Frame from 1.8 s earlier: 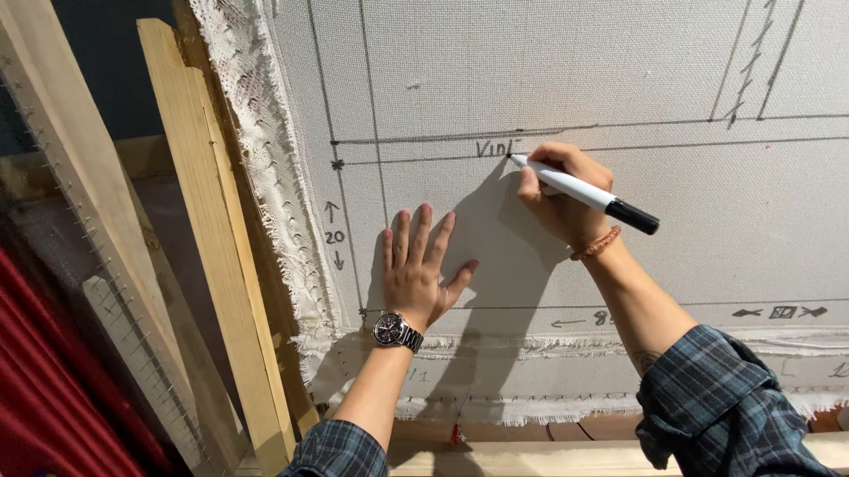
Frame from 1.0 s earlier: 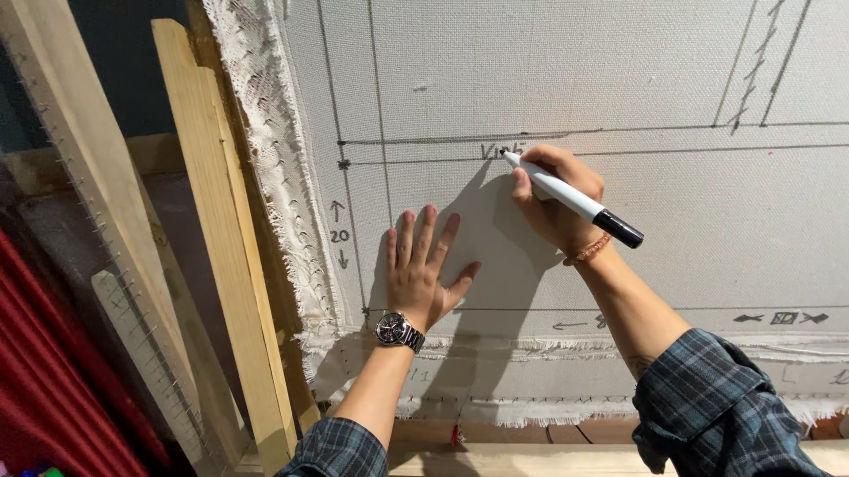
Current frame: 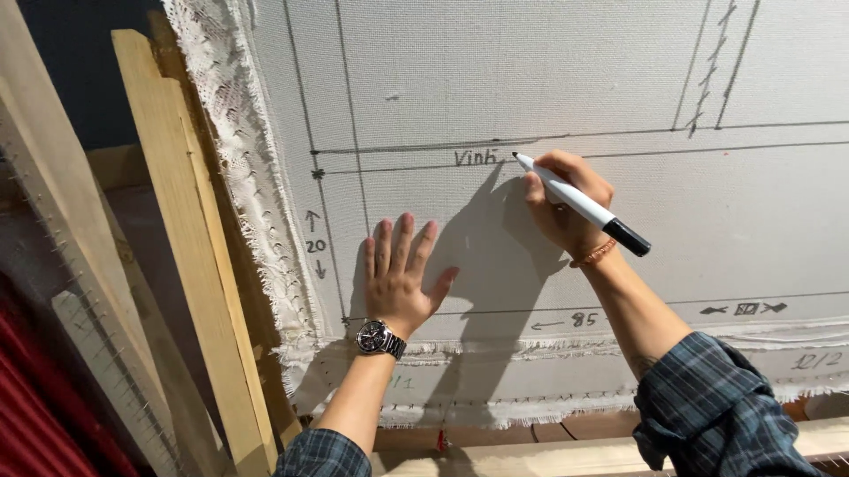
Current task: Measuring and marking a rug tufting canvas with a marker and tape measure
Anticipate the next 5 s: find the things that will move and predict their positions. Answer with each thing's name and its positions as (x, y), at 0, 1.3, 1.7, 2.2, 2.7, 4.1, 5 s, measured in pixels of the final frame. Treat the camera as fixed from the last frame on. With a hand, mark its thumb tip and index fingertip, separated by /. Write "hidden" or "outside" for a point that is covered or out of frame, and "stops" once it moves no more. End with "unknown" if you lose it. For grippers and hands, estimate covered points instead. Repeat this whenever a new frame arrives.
white marker with black cap: (582, 203) (595, 202) (589, 200) (609, 200) (601, 198) (574, 194) (590, 196)
right hand: (529, 174)/(537, 163) (541, 169)/(550, 162) (533, 171)/(541, 164) (554, 167)/(562, 160) (544, 167)/(552, 161) (520, 166)/(525, 156) (537, 167)/(545, 158)

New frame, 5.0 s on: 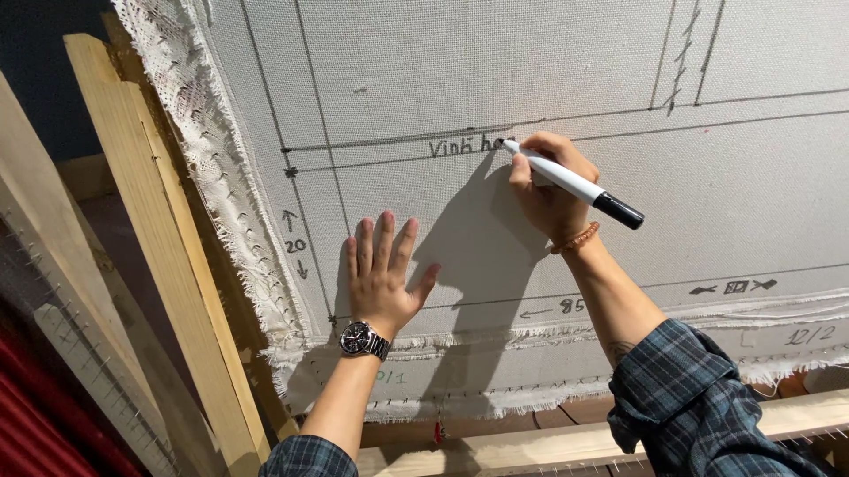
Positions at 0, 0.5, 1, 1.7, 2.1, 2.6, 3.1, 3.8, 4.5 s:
white marker with black cap: (572, 182) (574, 181) (588, 180) (597, 175) (591, 200) (521, 215) (498, 197) (510, 192) (519, 194)
right hand: (517, 154)/(525, 144) (518, 153)/(522, 146) (533, 152)/(539, 143) (539, 150)/(545, 146) (539, 163)/(547, 152) (483, 186)/(492, 166) (453, 167)/(457, 156) (466, 161)/(470, 149) (473, 165)/(476, 154)

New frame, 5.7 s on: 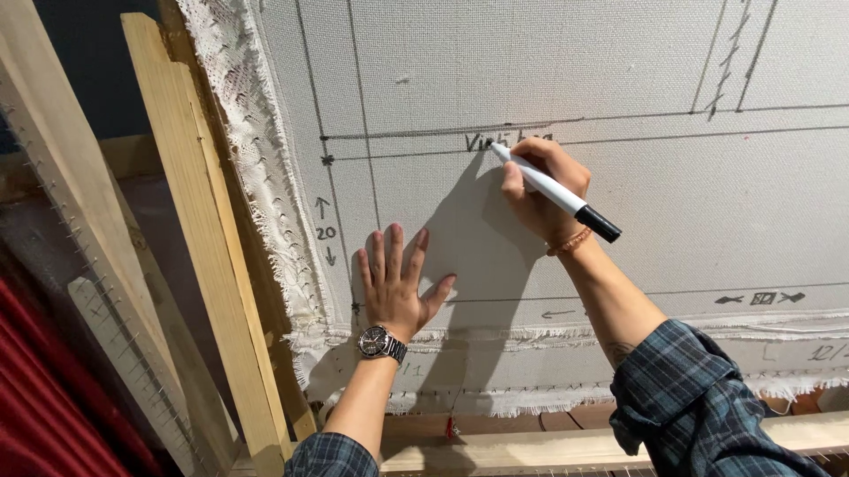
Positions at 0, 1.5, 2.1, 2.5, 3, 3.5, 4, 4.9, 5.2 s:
white marker with black cap: (554, 189) (571, 193) (608, 224) (613, 236) (633, 214) (848, 177) outside outside outside
left hand: (453, 282)/(424, 232) (451, 281)/(423, 233) (460, 288)/(429, 238) (467, 275)/(433, 235) (544, 239)/(530, 258) (571, 195)/(569, 197) outside outside outside
right hand: (508, 160)/(514, 152) (526, 161)/(533, 157) (558, 190)/(564, 185) (559, 205)/(565, 198) (569, 204)/(560, 199) (742, 159)/(734, 170) outside outside outside

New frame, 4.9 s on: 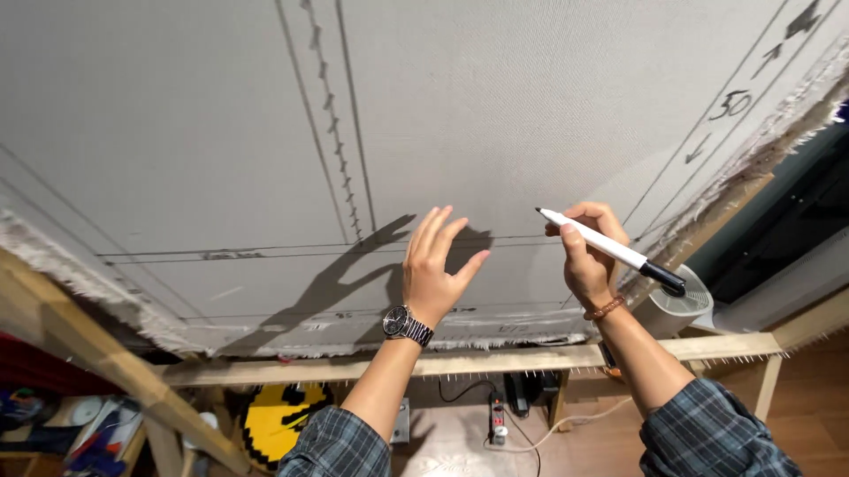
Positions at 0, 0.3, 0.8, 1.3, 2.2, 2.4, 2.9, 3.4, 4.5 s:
white marker with black cap: (610, 246) (562, 256) (535, 265) (519, 268) (502, 275) stops
left hand: (486, 253)/(464, 222) (472, 251)/(448, 222) (458, 249)/(445, 229) (460, 258)/(435, 231) stops
right hand: (564, 221)/(564, 216) (521, 232)/(523, 220) (512, 248)/(513, 236) (488, 247)/(493, 240) (476, 253)/(478, 247) stops

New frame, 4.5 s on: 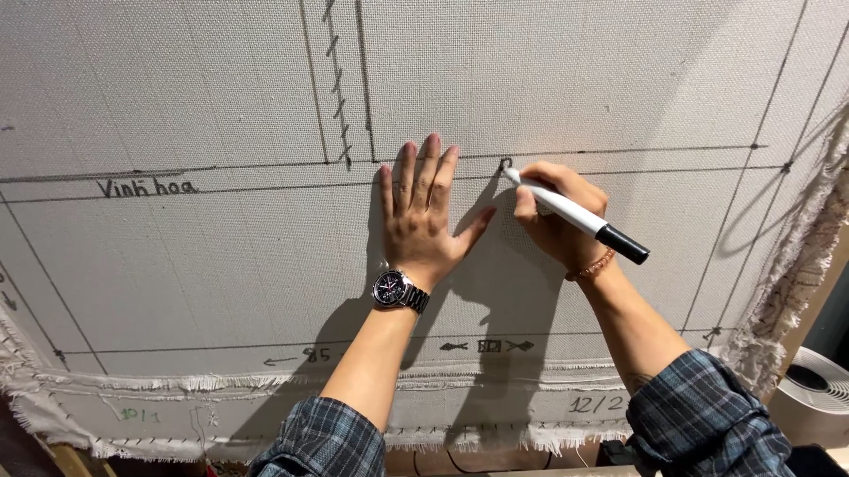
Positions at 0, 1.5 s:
white marker with black cap: (577, 213) (600, 213)
right hand: (521, 186)/(522, 174) (547, 182)/(551, 169)

